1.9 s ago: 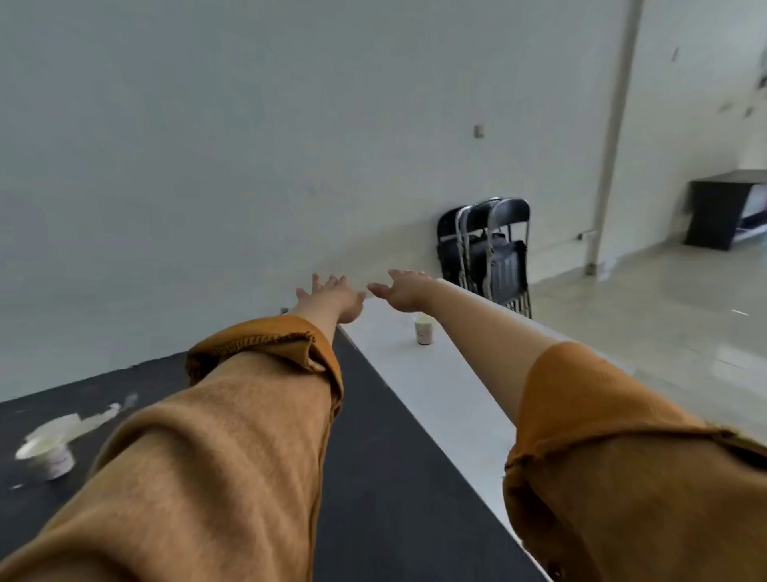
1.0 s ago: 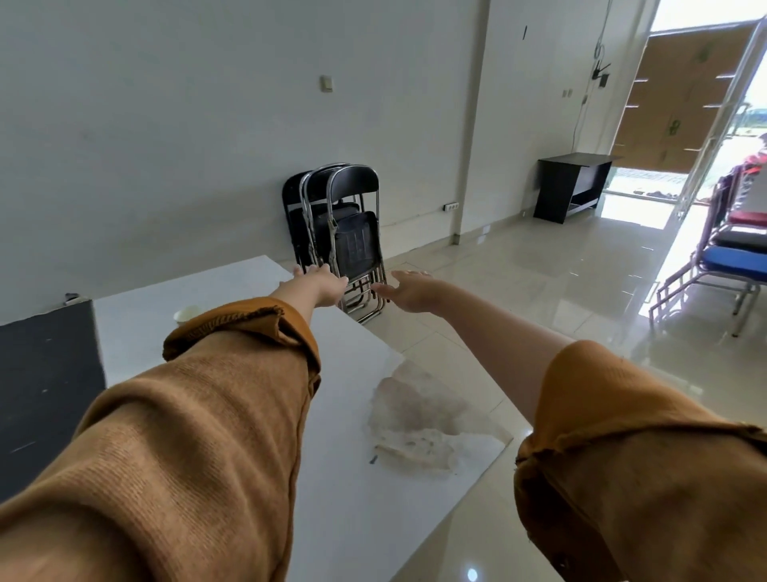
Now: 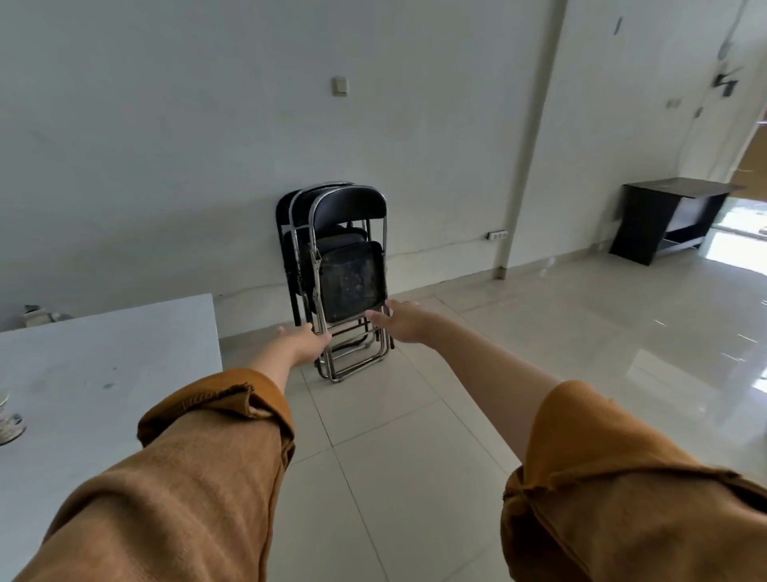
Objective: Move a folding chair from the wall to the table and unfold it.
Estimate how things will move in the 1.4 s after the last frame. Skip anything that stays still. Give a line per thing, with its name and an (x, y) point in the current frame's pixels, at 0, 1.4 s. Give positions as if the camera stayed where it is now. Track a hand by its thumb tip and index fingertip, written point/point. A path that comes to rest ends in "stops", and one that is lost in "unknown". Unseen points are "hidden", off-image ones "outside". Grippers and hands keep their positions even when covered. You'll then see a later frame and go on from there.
left hand: (330, 331)/(308, 320) (345, 213)/(333, 213)
right hand: (365, 311)/(389, 301) (356, 219)/(364, 223)

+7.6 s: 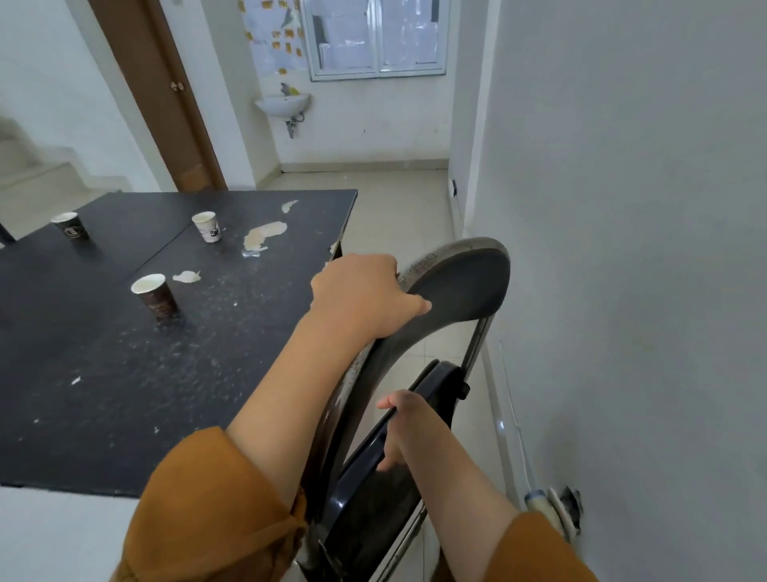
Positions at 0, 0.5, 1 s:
black folding chair: (401, 402) (395, 261) (373, 242)
left hand: (430, 292)/(391, 283) (399, 206)/(372, 205) (377, 175)/(358, 178)

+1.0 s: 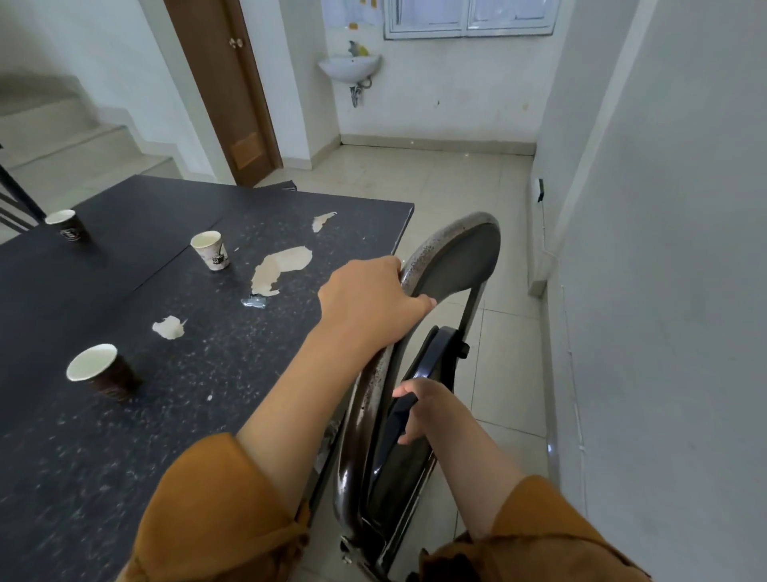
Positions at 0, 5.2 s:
black folding chair: (413, 378) (502, 464)
left hand: (435, 285)/(397, 288) (527, 320)/(582, 296)
right hand: (387, 397)/(389, 403) (483, 369)/(487, 366)

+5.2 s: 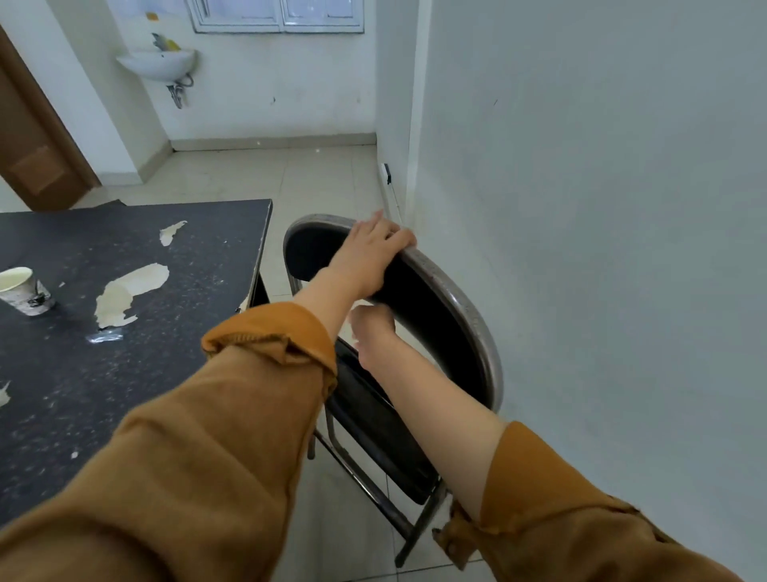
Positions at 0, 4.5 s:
black folding chair: (389, 384) (342, 332)
left hand: (379, 266)/(412, 237) (332, 369)/(311, 333)
right hand: (357, 316)/(361, 314) (347, 234)/(358, 192)

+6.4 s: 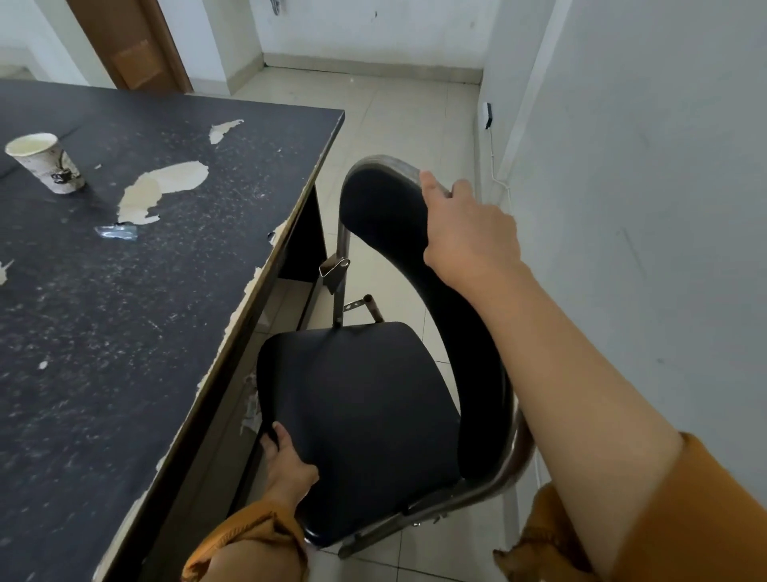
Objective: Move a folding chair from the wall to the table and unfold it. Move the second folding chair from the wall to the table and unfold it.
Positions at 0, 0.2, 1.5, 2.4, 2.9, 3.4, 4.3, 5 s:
black folding chair: (378, 384) (376, 382) (432, 379) (465, 388) (465, 388) (478, 401) (456, 407) (414, 352)
left hand: (313, 477)/(273, 423) (328, 471)/(274, 422) (343, 474)/(328, 424) (377, 421)/(378, 382) (558, 307)/(554, 244) (553, 313)/(606, 258) (516, 292)/(580, 256) (576, 313)/(544, 272)
right hand: (437, 239)/(430, 164) (427, 254)/(421, 169) (346, 480)/(352, 441) (400, 422)/(403, 384) (589, 296)/(601, 239) (596, 326)/(622, 268) (550, 312)/(592, 266) (517, 241)/(531, 211)

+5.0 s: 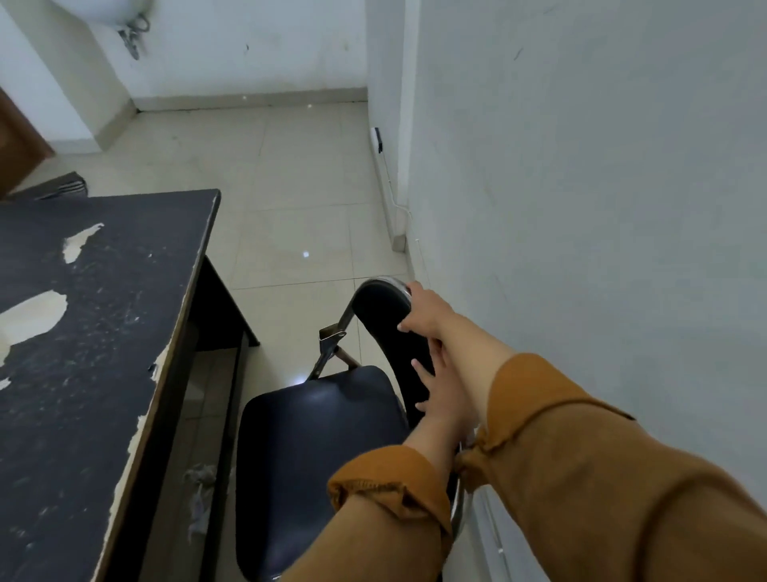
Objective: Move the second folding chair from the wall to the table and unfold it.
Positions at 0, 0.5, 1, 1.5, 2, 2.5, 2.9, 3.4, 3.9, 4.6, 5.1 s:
black folding chair: (348, 414) (341, 424) (338, 417) (344, 428) (331, 406) (330, 393) (334, 388) (365, 386) (364, 375) (364, 375) hidden
left hand: (457, 395)/(426, 354) (467, 372)/(430, 335) (463, 368)/(428, 334) (449, 388)/(412, 361) (433, 388)/(393, 350) (420, 378)/(384, 332) (430, 356)/(390, 314) (351, 334)/(348, 303) (400, 396)/(415, 338) unknown
right hand: (398, 327)/(408, 287) (407, 330)/(410, 280) (407, 323)/(405, 275) (398, 331)/(405, 290) (386, 318)/(387, 267) (380, 301)/(383, 253) (384, 287)/(385, 241) (370, 276)/(379, 253) (437, 404)/(476, 364) unknown

